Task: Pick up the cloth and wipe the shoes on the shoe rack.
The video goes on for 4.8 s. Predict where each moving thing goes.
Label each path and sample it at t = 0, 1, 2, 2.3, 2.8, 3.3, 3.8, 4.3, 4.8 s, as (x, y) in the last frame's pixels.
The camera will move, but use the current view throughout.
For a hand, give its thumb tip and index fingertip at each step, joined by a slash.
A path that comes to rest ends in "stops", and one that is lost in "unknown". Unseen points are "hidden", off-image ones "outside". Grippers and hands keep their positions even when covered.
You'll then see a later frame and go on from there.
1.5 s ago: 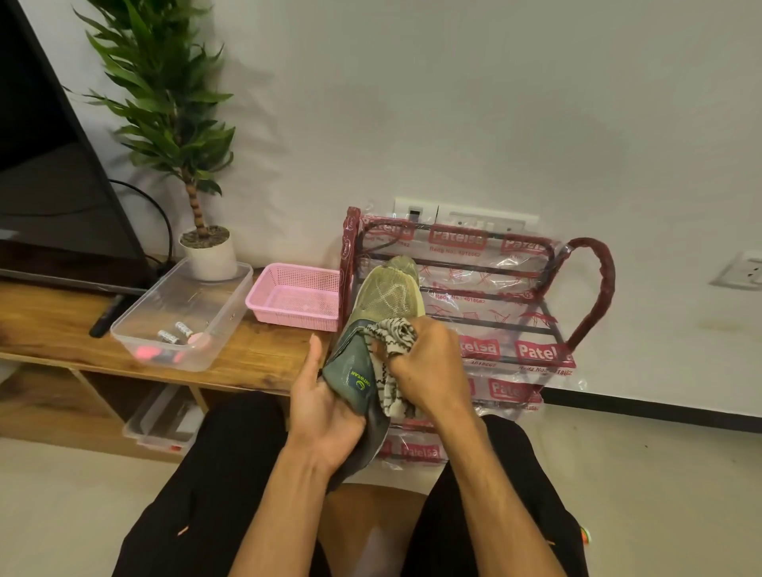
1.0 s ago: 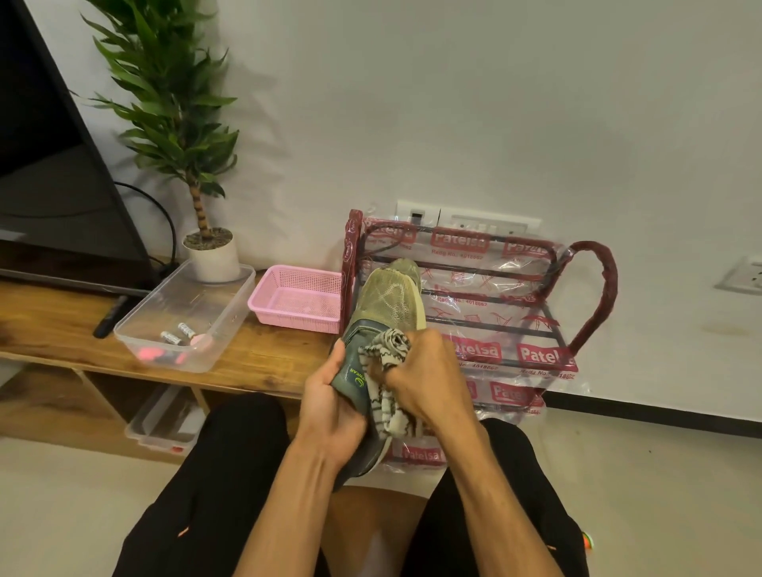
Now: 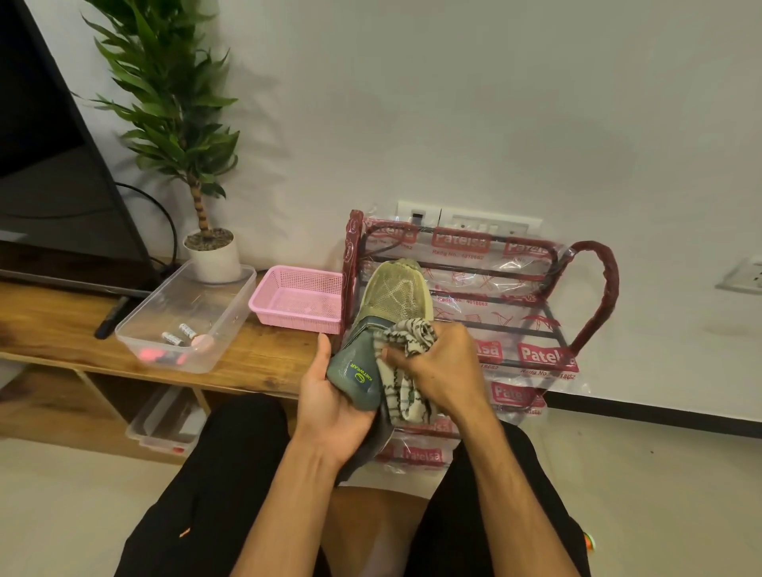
grey-green sneaker: (373, 351) (367, 340) (382, 339) (378, 340) (379, 336) (377, 347) (384, 358) (377, 359) (381, 374)
black-and-white patterned cloth: (405, 366) (398, 383) (385, 398) (389, 375) (372, 377) (393, 376) (398, 393) (401, 371) (443, 348)
left hand: (328, 333)/(381, 336) (321, 328)/(377, 332) (317, 326)/(391, 340) (312, 322)/(384, 331) (308, 326)/(383, 335) (316, 322)/(393, 330) (325, 320)/(401, 340) (334, 318)/(398, 330) (319, 318)/(379, 336)
right hand: (379, 354)/(396, 354) (372, 372)/(385, 364) (354, 388)/(366, 374) (368, 361)/(381, 362) (347, 366)/(361, 360) (366, 372)/(380, 360) (367, 384)/(387, 374) (385, 361)/(402, 359) (433, 327)/(446, 325)

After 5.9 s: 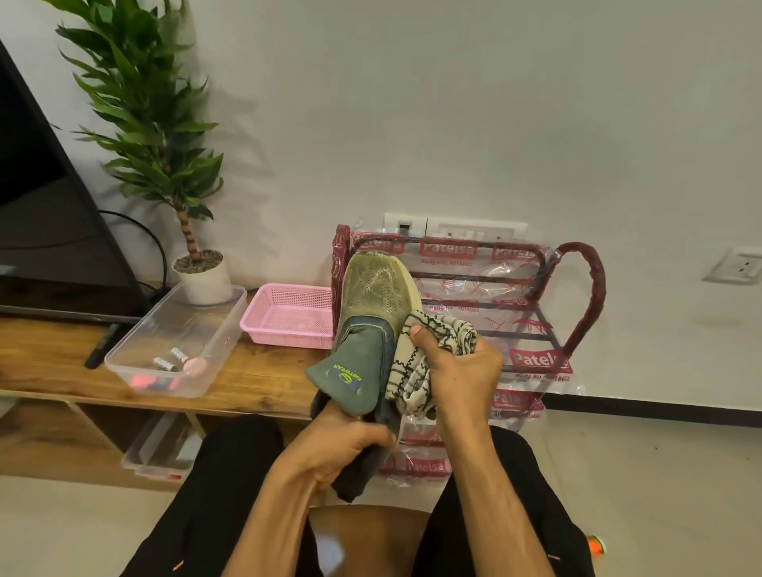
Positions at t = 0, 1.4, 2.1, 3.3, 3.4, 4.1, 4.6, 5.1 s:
grey-green sneaker: (367, 363) (370, 379) (351, 361) (339, 335) (338, 339) (338, 347) (330, 357) (352, 352)
black-and-white patterned cloth: (424, 359) (412, 370) (396, 375) (381, 394) (386, 393) (376, 422) (416, 397) (423, 387)
left hand: (399, 450)/(392, 406) (364, 364)/(378, 349) (338, 329)/(347, 319) (325, 313)/(330, 301) (327, 316)/(332, 304) (320, 324)/(326, 312) (364, 390)/(350, 329) (375, 420)/(366, 342)
right hand: (410, 329)/(425, 333) (386, 352)/(403, 353) (369, 351)/(388, 355) (349, 375)/(368, 373) (352, 370)/(370, 364) (341, 401)/(361, 397) (390, 372)/(402, 360) (398, 355)/(415, 353)

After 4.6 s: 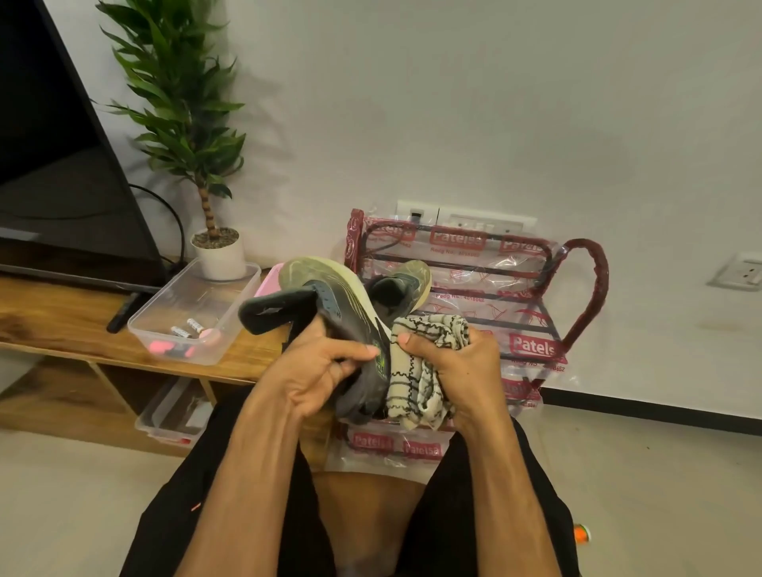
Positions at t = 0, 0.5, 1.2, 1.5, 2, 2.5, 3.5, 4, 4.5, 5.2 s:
grey-green sneaker: (343, 327) (365, 322) (363, 322) (364, 321) (352, 315) (354, 324) (354, 321) (343, 324) stops
black-and-white patterned cloth: (421, 366) (429, 357) (410, 343) (409, 344) (398, 363) (425, 340) (396, 340) (415, 361) (386, 352) (394, 354)
left hand: (374, 358)/(362, 304) (383, 383)/(378, 315) (364, 373)/(372, 301) (370, 370)/(381, 304) (355, 365)/(364, 300) (345, 376)/(354, 298) (360, 363)/(380, 301) (339, 370)/(344, 300) (341, 372)/(351, 293) (349, 361)/(365, 307)
right hand: (399, 342)/(410, 333) (407, 327)/(423, 326) (390, 322)/(415, 329) (389, 327)/(409, 328) (371, 350)/(390, 346) (407, 328)/(419, 321) (388, 329)/(391, 311) (394, 348)/(404, 334) (378, 336)/(381, 328) (382, 343)/(384, 327)

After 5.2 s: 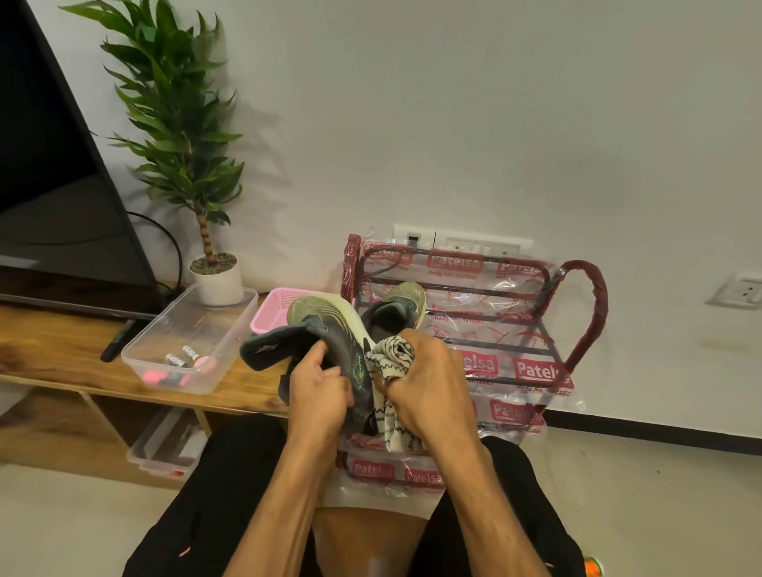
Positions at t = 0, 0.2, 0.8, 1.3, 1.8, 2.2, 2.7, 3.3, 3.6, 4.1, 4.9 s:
grey-green sneaker: (336, 355) (333, 353) (331, 348) (332, 342) (330, 361) (330, 345) (343, 348) (324, 359) (335, 367) (329, 359) (310, 344)
black-and-white patterned cloth: (392, 385) (394, 371) (381, 379) (385, 354) (387, 369) (377, 364) (385, 351) (389, 398) (424, 374) (404, 373) (383, 356)
left hand: (345, 394)/(361, 338) (348, 405)/(361, 335) (364, 406)/(374, 330) (372, 413)/(366, 331) (361, 409)/(351, 333) (368, 405)/(364, 329) (366, 413)/(365, 335) (349, 391)/(335, 334) (350, 375)/(344, 341) (368, 368)/(365, 342) (354, 391)/(357, 345)
right hand: (379, 374)/(381, 358) (381, 359)/(385, 347) (374, 364)/(372, 351) (379, 338)/(378, 322) (382, 352)/(381, 347) (366, 338)/(370, 341) (365, 332)/(380, 324) (365, 380)/(377, 380) (412, 360)/(419, 348) (388, 358)/(396, 336) (379, 346)/(376, 323)

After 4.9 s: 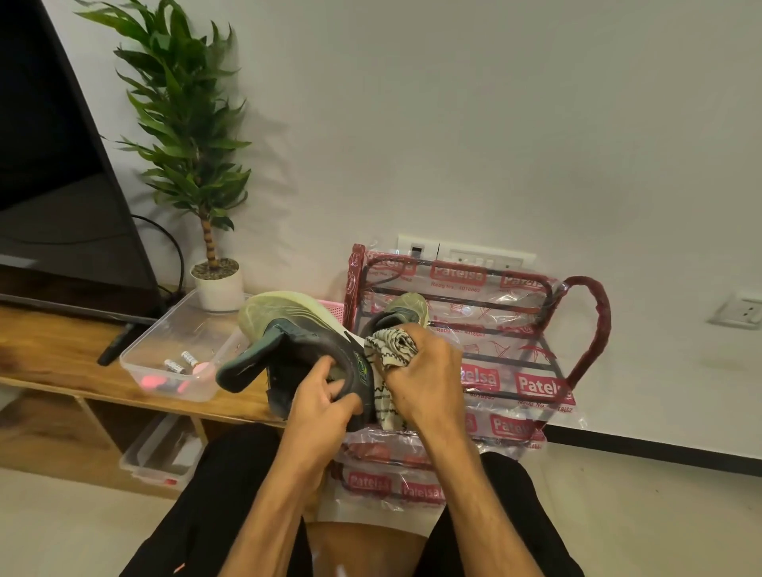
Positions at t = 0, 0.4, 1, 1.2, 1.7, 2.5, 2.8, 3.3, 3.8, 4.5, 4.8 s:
grey-green sneaker: (314, 355) (319, 361) (307, 378) (310, 377) (332, 372) (331, 365) (340, 372) (362, 406) (359, 422) (368, 429) (365, 407)
black-and-white patterned cloth: (388, 369) (406, 366) (385, 398) (394, 386) (386, 377) (420, 395) (419, 380) (407, 366) (387, 378) (409, 403) (423, 390)
left hand: (358, 404)/(362, 357) (358, 371)/(354, 344) (362, 395)/(356, 364) (365, 408)/(363, 372) (343, 435)/(358, 375) (331, 359)/(335, 333) (367, 384)/(362, 345) (358, 359)/(378, 361) (354, 372)/(396, 374) (366, 359)/(406, 370) (351, 344)/(384, 360)
right hand: (384, 358)/(381, 335) (393, 358)/(406, 324) (380, 387)/(379, 365) (388, 378)/(386, 362) (364, 367)/(377, 354) (401, 376)/(416, 364) (395, 356)/(411, 339) (388, 348)/(399, 330) (376, 366)/(383, 348) (379, 395)/(393, 376) (397, 374)/(410, 365)

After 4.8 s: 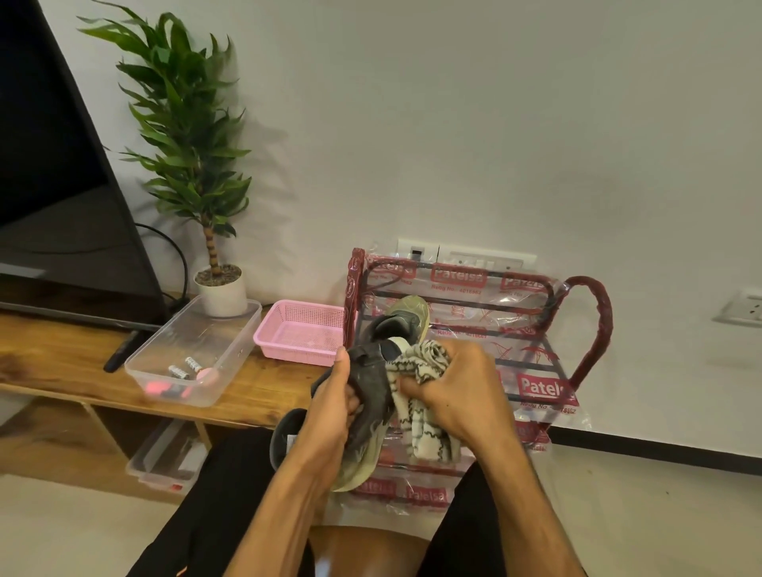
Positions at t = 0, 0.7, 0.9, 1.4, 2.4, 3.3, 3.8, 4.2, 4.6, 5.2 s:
grey-green sneaker: (363, 410) (356, 431) (362, 436) (382, 449) (372, 441) (386, 448) (392, 442) (384, 441) (372, 435) (382, 416)
black-and-white patterned cloth: (420, 393) (381, 390) (405, 395) (435, 368) (395, 399) (399, 395) (409, 379) (395, 380) (405, 391) (414, 360)
left hand: (349, 347)/(382, 363) (352, 349)/(390, 356) (363, 357)/(386, 356) (369, 369)/(387, 373) (358, 344)/(376, 350) (364, 348)/(384, 359) (369, 348)/(389, 355) (363, 348)/(384, 354) (356, 343)/(373, 353) (350, 334)/(367, 339)
right hand: (394, 377)/(407, 368) (368, 373)/(371, 360) (387, 377)/(395, 365) (420, 351)/(440, 332) (389, 390)/(385, 373) (388, 382)/(389, 364) (398, 372)/(403, 349) (390, 375)/(390, 351) (398, 379)/(403, 354) (403, 352)/(413, 325)

